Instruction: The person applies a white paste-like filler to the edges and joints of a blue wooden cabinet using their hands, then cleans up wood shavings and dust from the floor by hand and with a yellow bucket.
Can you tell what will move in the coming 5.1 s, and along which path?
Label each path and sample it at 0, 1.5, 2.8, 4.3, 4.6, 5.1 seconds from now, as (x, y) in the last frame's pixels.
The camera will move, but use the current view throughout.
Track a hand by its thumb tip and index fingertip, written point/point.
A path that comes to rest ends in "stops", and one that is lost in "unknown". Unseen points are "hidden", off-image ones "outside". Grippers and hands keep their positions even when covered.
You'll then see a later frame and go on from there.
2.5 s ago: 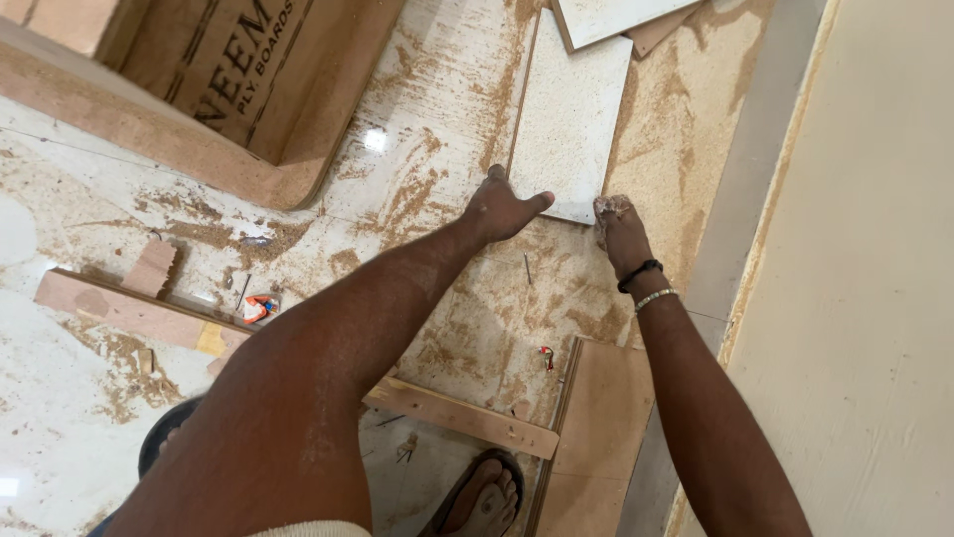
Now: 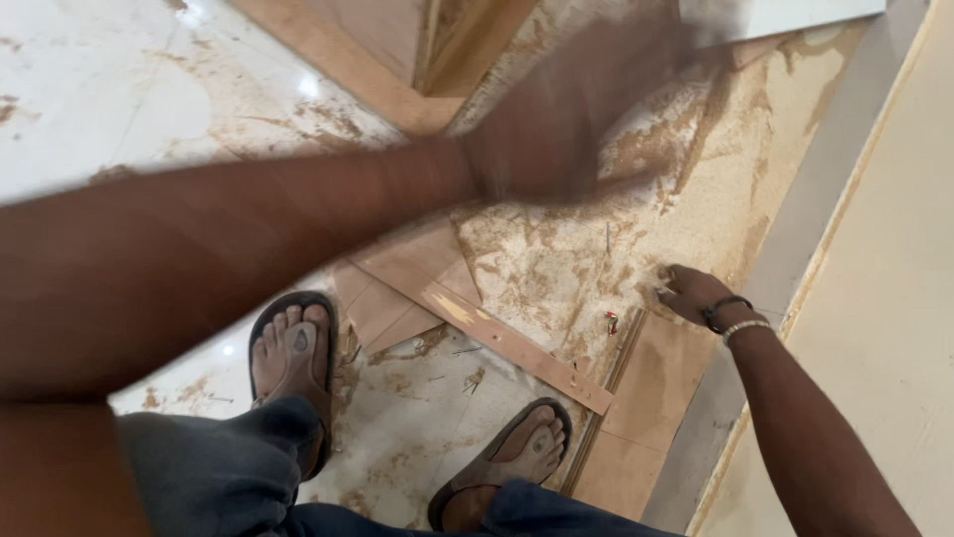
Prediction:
long wooden strip with yellow patch: (425, 291) (315, 270) (190, 137) (165, 128) stops
thin plywood offcut: (400, 298) (400, 298) (140, 184) (142, 173) stops
left hand: (695, 167)/(731, 67) (412, 284)/(395, 243) (127, 163)/(118, 125) (474, 229)/(467, 201) (589, 288)/(594, 257) (483, 200)/(471, 187)
right hand: (659, 292)/(668, 273) (487, 356)/(491, 336) (563, 248)/(544, 247) (618, 234)/(591, 258) (665, 238)/(604, 261) (615, 252)/(588, 255)

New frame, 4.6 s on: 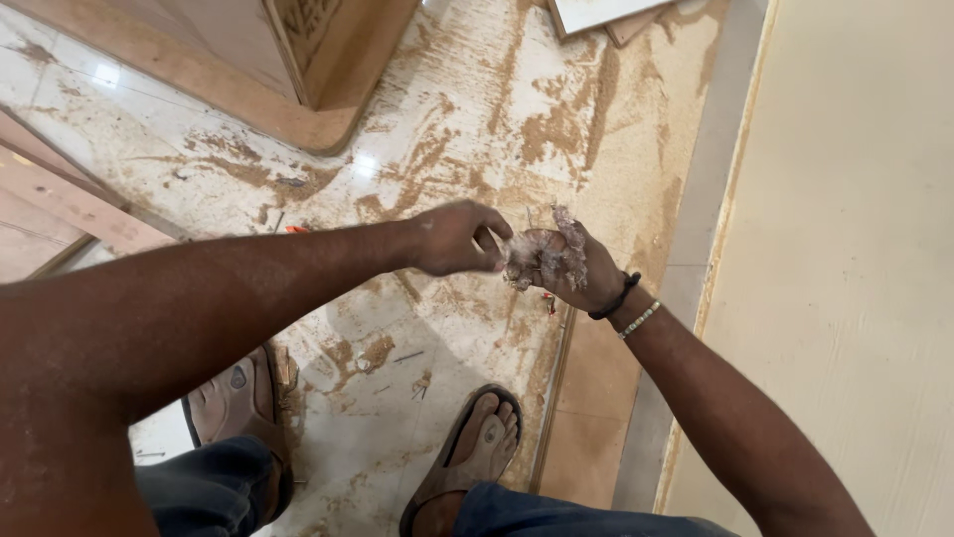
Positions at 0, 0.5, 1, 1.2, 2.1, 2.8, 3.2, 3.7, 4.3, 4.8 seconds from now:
left hand: (501, 268)/(505, 239) (393, 203)/(380, 193) (327, 196)/(323, 186) (421, 223)/(418, 219) (445, 218)/(443, 230) (237, 186)/(212, 186) (260, 182)/(257, 174) (245, 183)/(243, 179) (325, 180)/(318, 171) (333, 181)/(345, 144)
right hand: (568, 209)/(516, 241) (532, 233)/(511, 241) (484, 347)/(469, 318) (480, 374)/(465, 349) (502, 245)/(504, 241) (361, 324)/(346, 280) (452, 223)/(464, 178) (333, 284)/(312, 245) (416, 239)/(421, 196) (447, 173)/(469, 140)

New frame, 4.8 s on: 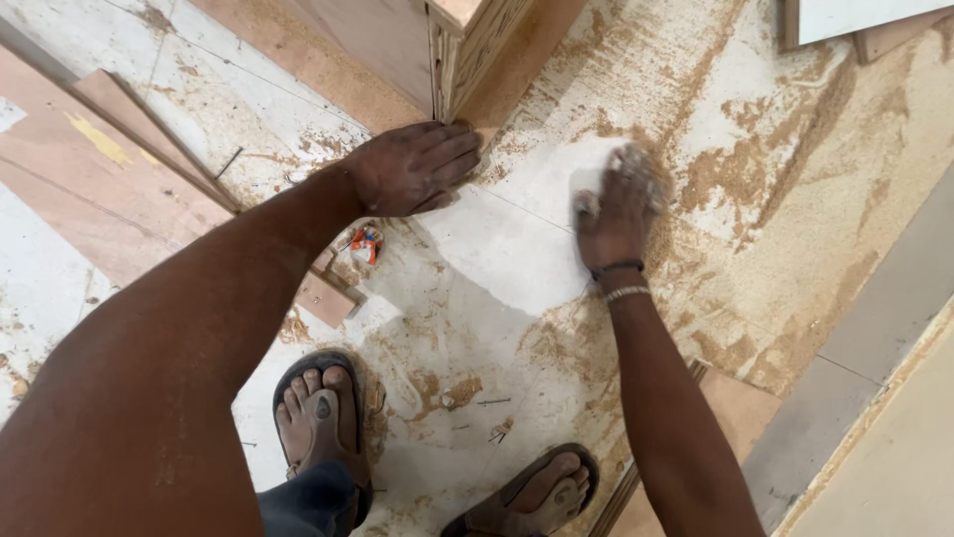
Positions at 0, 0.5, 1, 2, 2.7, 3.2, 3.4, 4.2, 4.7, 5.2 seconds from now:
left hand: (453, 199)/(473, 157) (455, 207)/(474, 165) (441, 220)/(460, 164) (606, 23)/outside outside outside outside outside outside outside
right hand: (580, 194)/(615, 155) (598, 114)/(630, 90) (474, 187)/(484, 163) (433, 196)/(467, 147) (457, 141)/(466, 132) (454, 85)/(507, 26) (546, 21)/outside (660, 56)/(720, 57) (591, 145)/(638, 115) (606, 230)/(649, 202)

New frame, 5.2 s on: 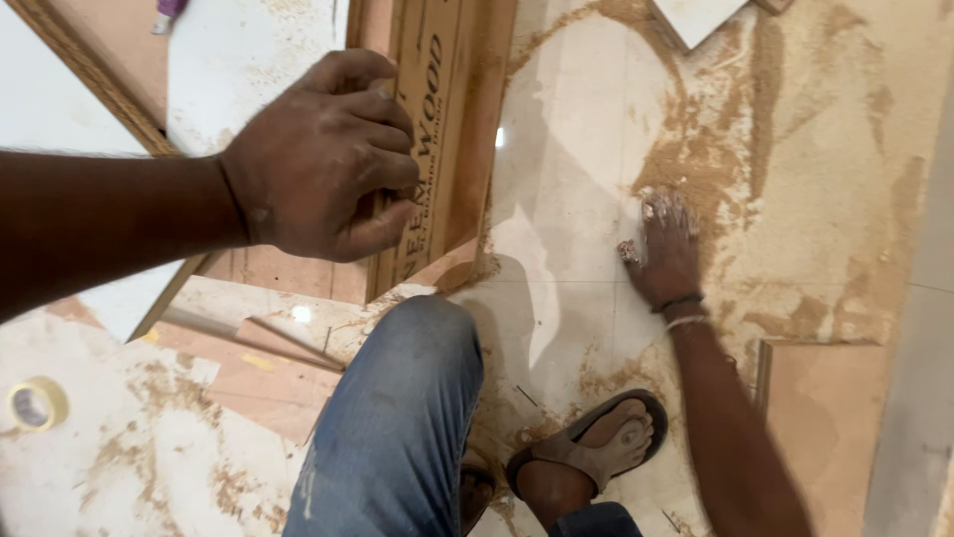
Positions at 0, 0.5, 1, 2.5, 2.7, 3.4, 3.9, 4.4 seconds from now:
stack of brown plywood boards: (820, 440) (820, 440) (885, 521) (843, 508) outside outside outside outside
left hand: (401, 207)/(377, 195) (405, 200)/(379, 190) (595, 305)/(578, 265) (709, 387)/(730, 369) (670, 383)/(682, 381) (675, 505)/(722, 482) (607, 500)/(629, 490) (667, 412)/(692, 393)
right hand: (622, 253)/(649, 212) (711, 209)/(770, 218) (771, 394)/(869, 398) outside outside outside (613, 528)/(648, 532) (723, 459)/(771, 502)

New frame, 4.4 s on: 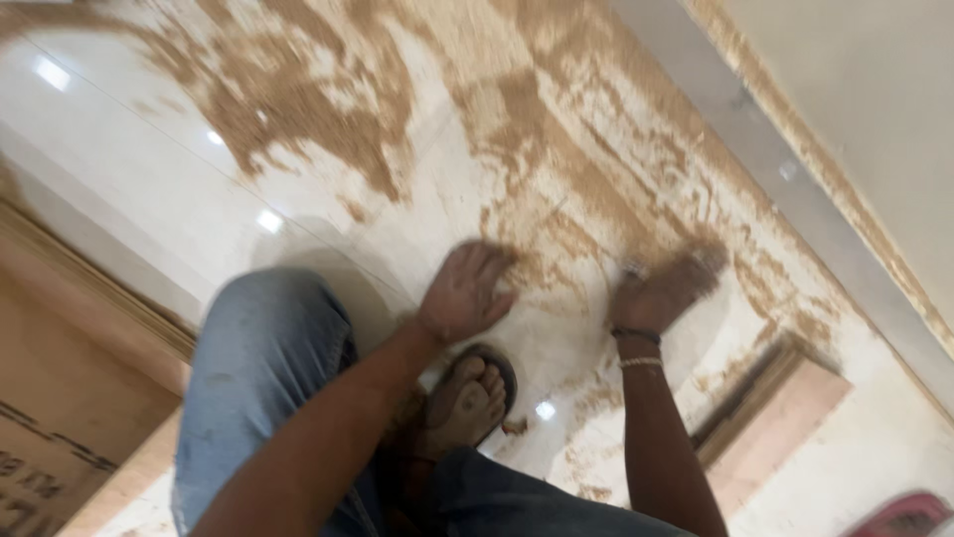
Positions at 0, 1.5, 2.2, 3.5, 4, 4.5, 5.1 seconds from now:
left hand: (513, 296)/(514, 259) (614, 266)/(636, 185) (567, 357)/(598, 287) (501, 265)/(511, 201) (511, 273)/(520, 206) (514, 274)/(526, 209) (522, 272)/(536, 215)
right hand: (634, 252)/(701, 246) (747, 299)/(802, 297) (681, 275)/(728, 232) (408, 118)/(406, 9) outside (415, 83)/outside outside

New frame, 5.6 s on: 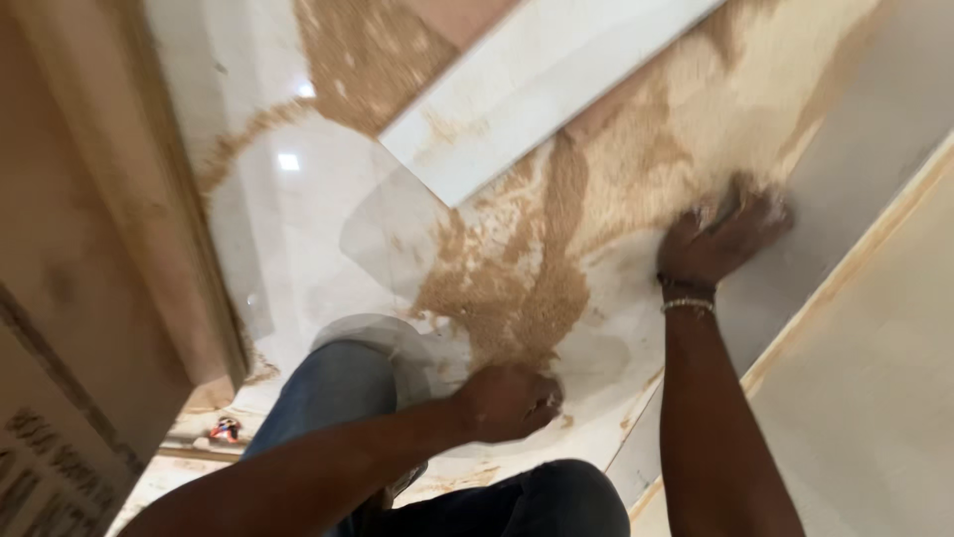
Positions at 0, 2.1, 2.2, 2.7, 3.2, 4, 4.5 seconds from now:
left hand: (549, 407)/(543, 391) (484, 121)/outside (499, 205)/(487, 75) (546, 282)/(549, 172) (562, 385)/(612, 286) outside outside
right hand: (701, 202)/(771, 185) (681, 202)/(745, 178) (682, 206)/(740, 180) (689, 200)/(757, 175) (693, 186)/(761, 159) outside (602, 91)/(659, 12)

